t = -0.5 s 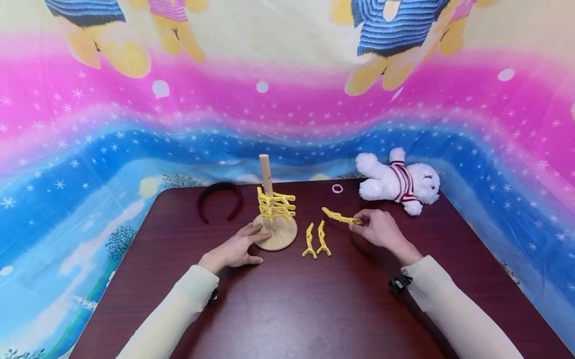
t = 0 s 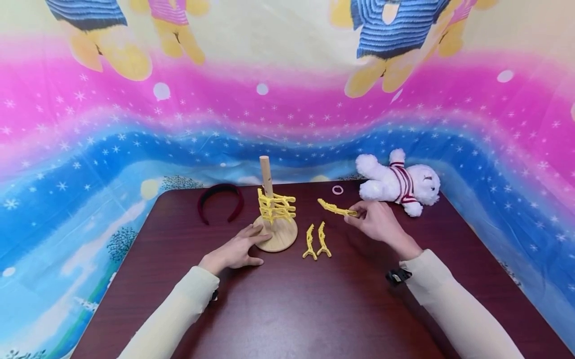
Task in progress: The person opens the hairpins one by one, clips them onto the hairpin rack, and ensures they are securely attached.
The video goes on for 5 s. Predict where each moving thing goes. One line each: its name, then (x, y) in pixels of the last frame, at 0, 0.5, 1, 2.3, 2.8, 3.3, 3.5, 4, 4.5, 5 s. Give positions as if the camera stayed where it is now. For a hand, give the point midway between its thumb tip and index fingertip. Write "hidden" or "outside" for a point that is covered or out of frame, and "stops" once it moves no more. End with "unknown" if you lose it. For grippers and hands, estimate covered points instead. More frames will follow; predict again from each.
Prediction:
yellow hair clip: (336, 209) (323, 201) (306, 196) (271, 191) stops
right hand: (351, 216) (341, 207) (326, 199) (290, 194) (287, 193) (288, 193) (288, 193) (292, 194) (309, 199) (322, 210)

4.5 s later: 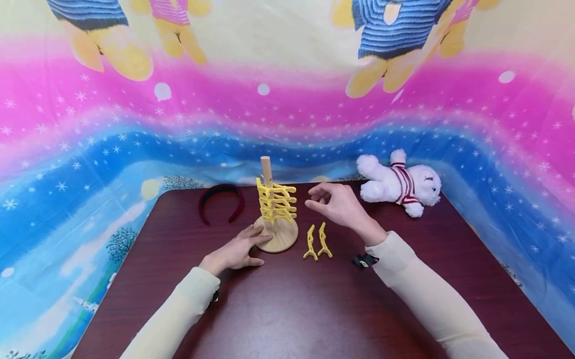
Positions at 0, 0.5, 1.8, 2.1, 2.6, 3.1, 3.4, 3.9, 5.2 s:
yellow hair clip: (323, 239) (323, 239) (322, 239) (323, 238) (325, 235) (326, 234) (328, 231) (330, 225) (321, 189)
right hand: (310, 199) (323, 211) (328, 251) (332, 250) (337, 249) (340, 247) (342, 242) (344, 233) (339, 195)

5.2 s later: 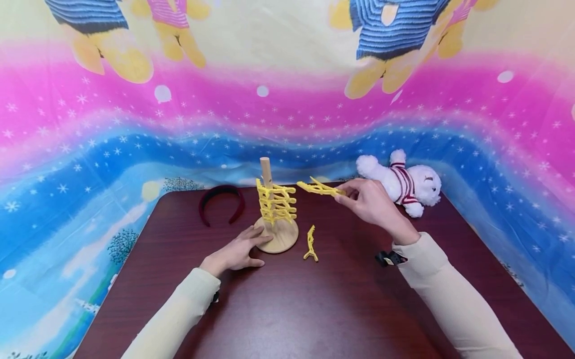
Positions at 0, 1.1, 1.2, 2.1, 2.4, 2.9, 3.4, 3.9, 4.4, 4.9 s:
yellow hair clip: (320, 189) (284, 185) (280, 185) (271, 182) stops
right hand: (339, 195) (305, 190) (302, 189) (287, 186) (288, 184) (290, 183) (291, 183) (304, 186) (316, 205) (318, 230)

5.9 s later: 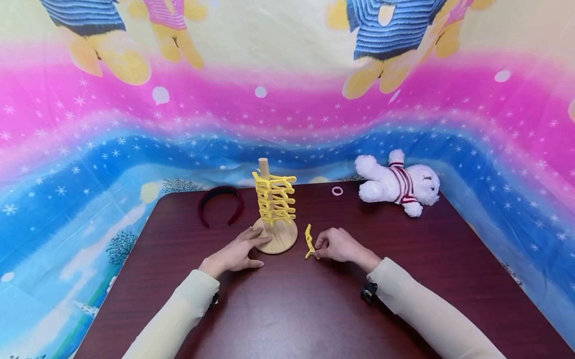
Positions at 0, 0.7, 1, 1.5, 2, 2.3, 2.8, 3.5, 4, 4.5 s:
yellow hair clip: (309, 241) (309, 240) (309, 238) (311, 237) (313, 233) (317, 230) (321, 215) (322, 193) (317, 176) (304, 172)
right hand: (319, 254) (318, 252) (324, 248) (326, 249) (328, 241) (330, 233) (336, 219) (336, 198) (337, 183) (326, 177)

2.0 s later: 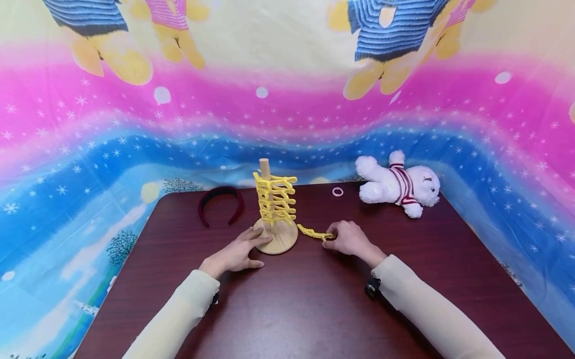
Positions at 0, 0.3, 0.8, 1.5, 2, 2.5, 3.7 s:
yellow hair clip: (314, 233) (317, 231) (322, 215) (323, 193) (318, 177) (305, 173) (269, 174)
right hand: (328, 241) (331, 234) (336, 220) (337, 198) (338, 183) (326, 178) (290, 176)

